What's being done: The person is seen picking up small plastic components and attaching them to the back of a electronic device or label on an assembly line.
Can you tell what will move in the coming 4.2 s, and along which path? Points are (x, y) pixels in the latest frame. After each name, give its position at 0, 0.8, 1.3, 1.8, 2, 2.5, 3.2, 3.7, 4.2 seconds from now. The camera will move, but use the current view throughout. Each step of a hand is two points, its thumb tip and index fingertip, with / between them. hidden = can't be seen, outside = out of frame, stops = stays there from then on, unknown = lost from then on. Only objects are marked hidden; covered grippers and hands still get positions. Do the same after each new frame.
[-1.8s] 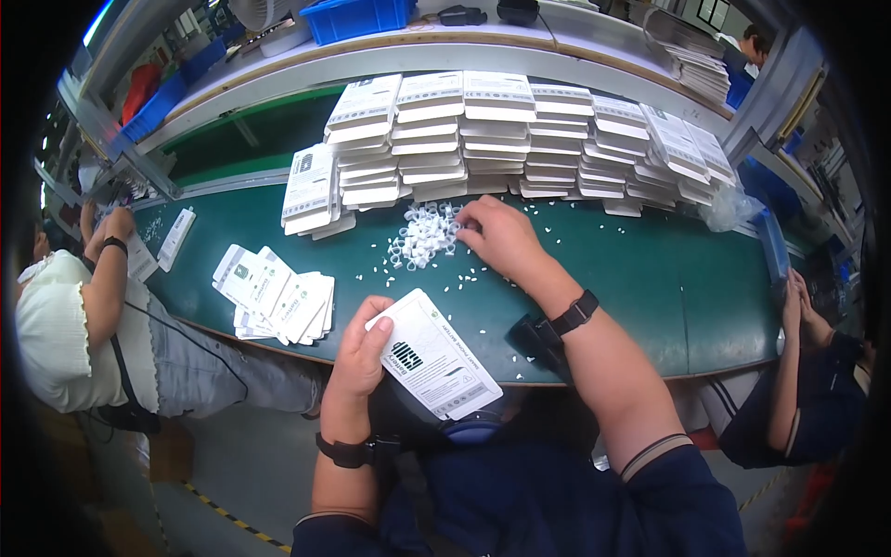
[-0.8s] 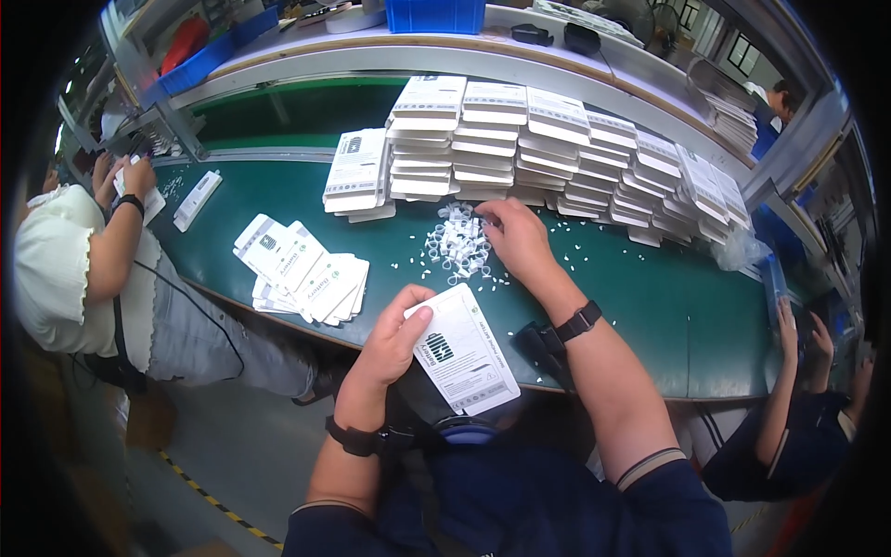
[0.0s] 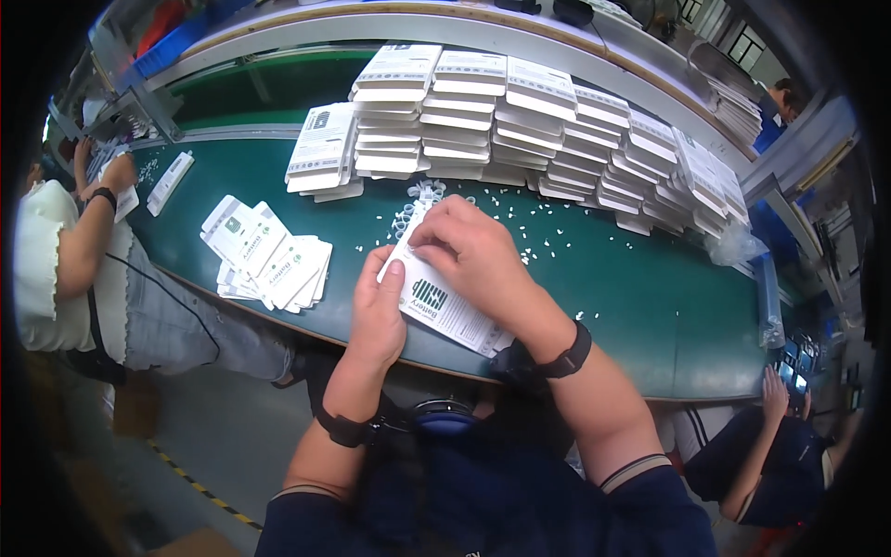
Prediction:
white battery carton: (447, 298) (435, 280) (437, 280) (439, 280) (444, 282) (462, 309) (440, 323) (401, 305) (382, 315)
left hand: (394, 259)/(406, 247) (389, 263)/(397, 251) (402, 268)/(399, 250) (410, 270)/(403, 249) (412, 273)/(406, 249) (405, 270)/(414, 255) (402, 278)/(414, 269) (330, 302)/(436, 269) (347, 326)/(410, 283)
right hand: (425, 247)/(423, 240) (418, 255)/(416, 245) (418, 255)/(416, 238) (421, 256)/(419, 242) (423, 253)/(426, 245) (432, 264)/(439, 260) (412, 269)/(416, 264) (423, 232)/(426, 213) (397, 271)/(418, 255)

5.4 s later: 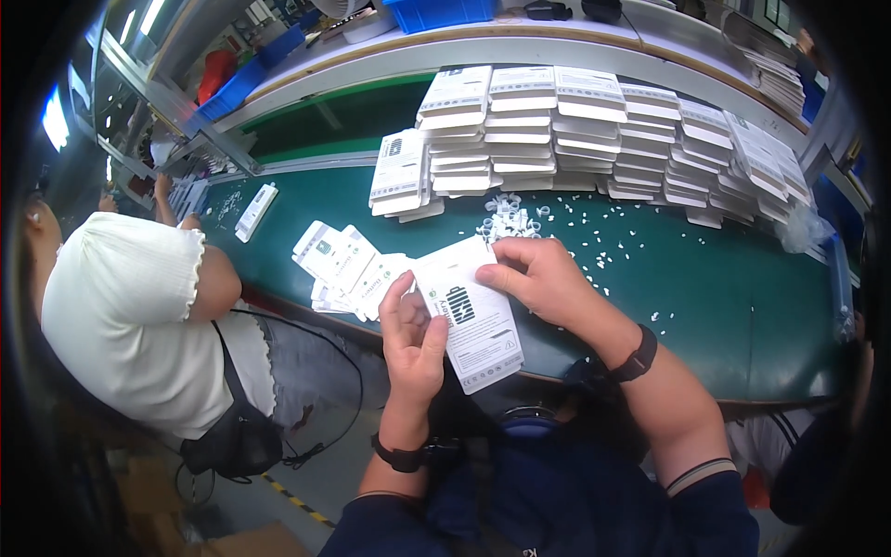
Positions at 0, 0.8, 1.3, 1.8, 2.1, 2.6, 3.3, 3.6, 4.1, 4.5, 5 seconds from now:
white battery carton: (468, 315) (488, 335) (489, 349) (478, 377) (483, 396) (466, 301) (449, 302) (438, 302) (394, 160) stops
small white plastic hook: hidden hidden hidden (444, 304) (477, 334) hidden hidden hidden hidden hidden hidden
left hand: (442, 318)/(402, 269) (418, 319)/(414, 301) (407, 319)/(400, 299) (432, 320)/(396, 275) (465, 349)/(444, 284) (476, 345)/(456, 280) (449, 344)/(441, 287) (450, 340)/(430, 282) (394, 150)/(362, 123) (354, 266)/(337, 230) (380, 333)/(375, 303)
right hand: (479, 274)/(483, 271) (473, 272)/(466, 262) (466, 283)/(465, 270) (465, 299)/(468, 291) (469, 342)/(463, 319) (484, 265)/(477, 256) (488, 285)/(457, 255) (469, 283)/(447, 252) (457, 297)/(442, 279) (454, 308)/(445, 294) (458, 319)/(449, 307)

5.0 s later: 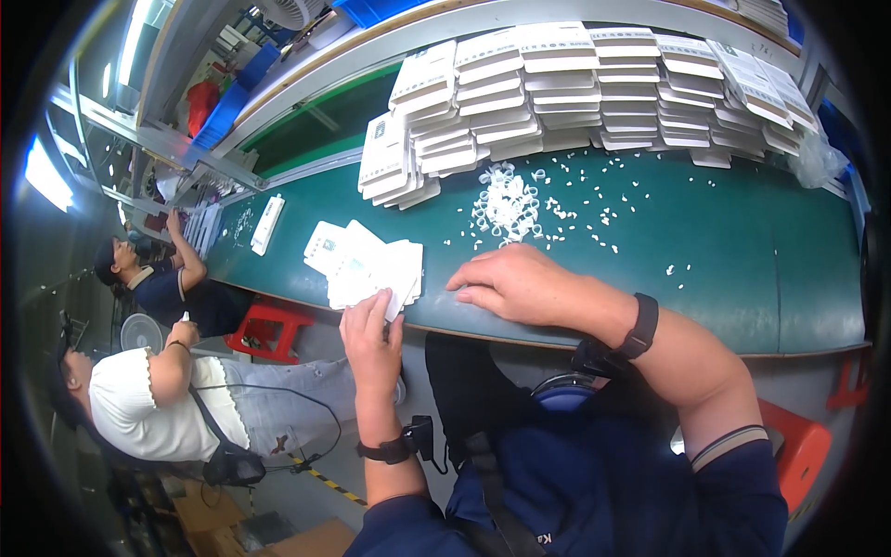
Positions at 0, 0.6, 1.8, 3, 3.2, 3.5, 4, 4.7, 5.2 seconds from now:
white battery carton: (387, 278) (414, 303) (492, 349) (513, 315) (519, 309) (515, 298) (513, 298) (527, 311) (530, 322)
left hand: (398, 321)/(386, 292) (349, 320)/(344, 293) (447, 300)/(455, 288) (461, 273)/(472, 262) (458, 267)/(473, 251) (454, 270)/(471, 249) (461, 273)/(468, 253) (478, 283)/(477, 259) (489, 285)/(491, 272)
right hand: (464, 297)/(455, 286) (453, 292)/(439, 257) (460, 293)/(462, 284) (489, 253)/(485, 245) (483, 273)/(477, 260) (492, 255)/(482, 242) (491, 255)/(487, 240) (491, 259)/(501, 255) (494, 277)/(505, 271)

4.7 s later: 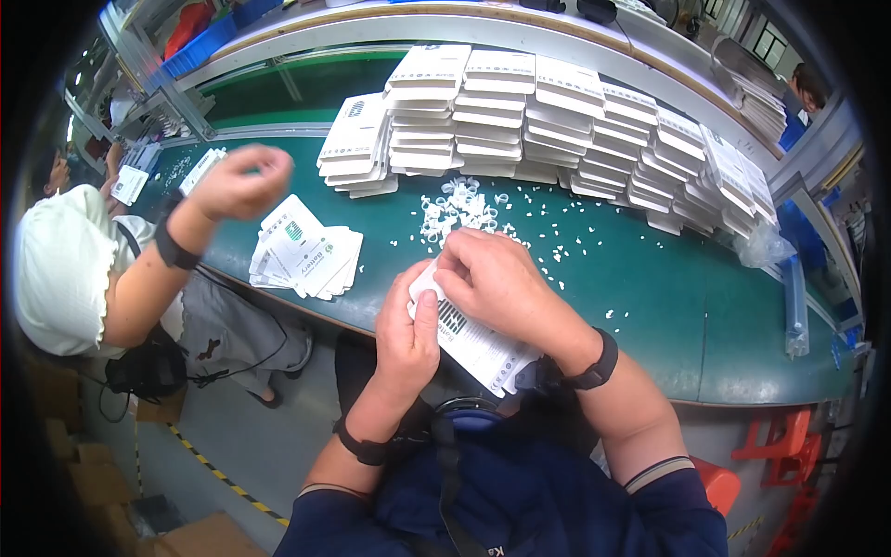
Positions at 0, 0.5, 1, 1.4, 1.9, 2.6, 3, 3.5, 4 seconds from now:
white battery carton: (475, 329) (475, 340) (477, 322) (444, 326) (414, 318) (409, 312) (436, 298) (432, 303) (444, 311)
left hand: (426, 291)/(428, 266) (432, 295)/(435, 282) (433, 293)/(440, 286) (406, 277)/(405, 269) (338, 303)/(444, 280) (385, 325)/(425, 281) (409, 301)/(431, 271) (395, 301)/(370, 256) (402, 307)/(388, 284)
right hand: (444, 269)/(454, 267) (444, 288)/(456, 284) (433, 271)/(435, 270) (431, 252)/(430, 252) (441, 247)/(442, 228) (432, 272)/(441, 246) (451, 264)/(439, 261) (446, 262)/(432, 251) (447, 270)/(445, 239)

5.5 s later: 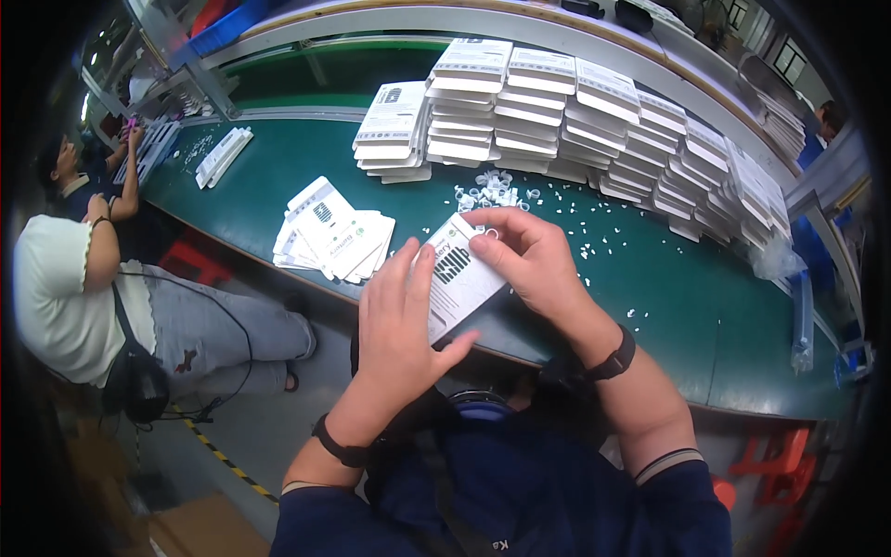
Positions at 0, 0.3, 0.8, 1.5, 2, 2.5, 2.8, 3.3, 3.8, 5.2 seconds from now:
white battery carton: (448, 278) (446, 282) (425, 282) (363, 101) (387, 117) stops
white battery carton: (326, 219) (326, 219) (326, 219) (326, 219) (326, 219) (341, 244) (331, 230) (388, 250) (445, 325) (461, 335)
small white plastic hook: (483, 231) (478, 239) (470, 251) (382, 65) hidden hidden hidden hidden hidden hidden
left hand: (457, 325)/(430, 249) (439, 327)/(427, 263) (416, 326)/(414, 264) (374, 117)/(339, 95) (342, 229)/(326, 191) (352, 308)/(359, 276) (310, 269)/(321, 246) (320, 285)/(320, 262) (387, 300)/(397, 268) (430, 312)/(425, 287)
right hand: (470, 248)/(463, 226) (479, 240)/(468, 229) (476, 273)/(448, 233) (470, 244)/(451, 234) (452, 274)/(438, 266) (449, 284)/(438, 278) (452, 278)/(438, 268) (462, 246)/(450, 225) (463, 251)/(451, 248) (458, 301)/(441, 273)

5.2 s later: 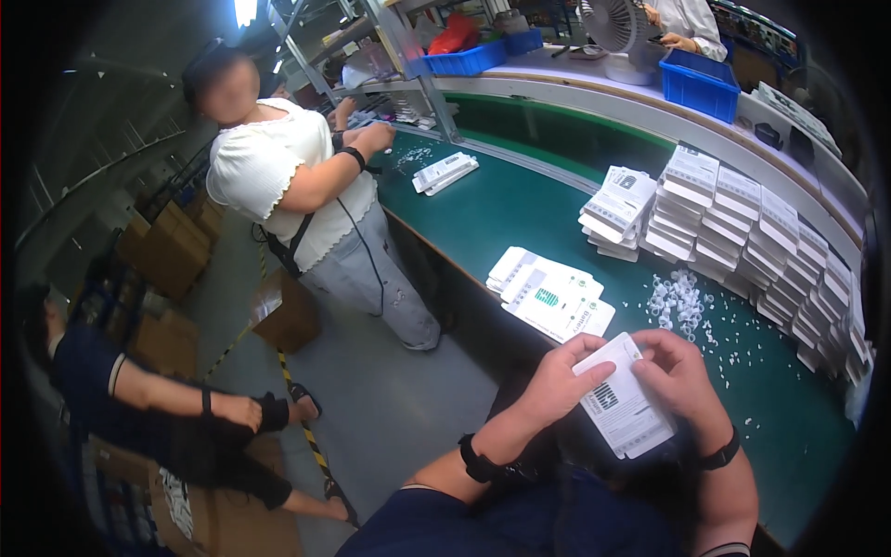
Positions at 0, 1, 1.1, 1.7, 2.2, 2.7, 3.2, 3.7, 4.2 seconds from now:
white battery carton: (625, 395) (607, 381) (620, 402) (629, 411) (648, 377) (667, 370) (672, 371) (667, 371) (672, 384)
small white plastic hook: hidden hidden hidden (698, 306) (653, 331) (645, 332) (634, 341) (635, 339) hidden
left hand: (610, 370)/(611, 349) (596, 339)/(600, 341) (616, 361)/(619, 365) (615, 366)/(618, 369) (607, 339)/(615, 332) (610, 338)/(612, 328) (621, 344)/(628, 335) (627, 346)/(629, 340) (632, 351)/(635, 333)
right hand: (634, 367)/(629, 341) (688, 333)/(690, 308) (687, 331)/(692, 313) (701, 311)/(706, 309) (655, 339)/(659, 327) (650, 338)/(651, 328) (641, 344)/(648, 340) (639, 343)/(647, 337) (648, 344)/(657, 341)

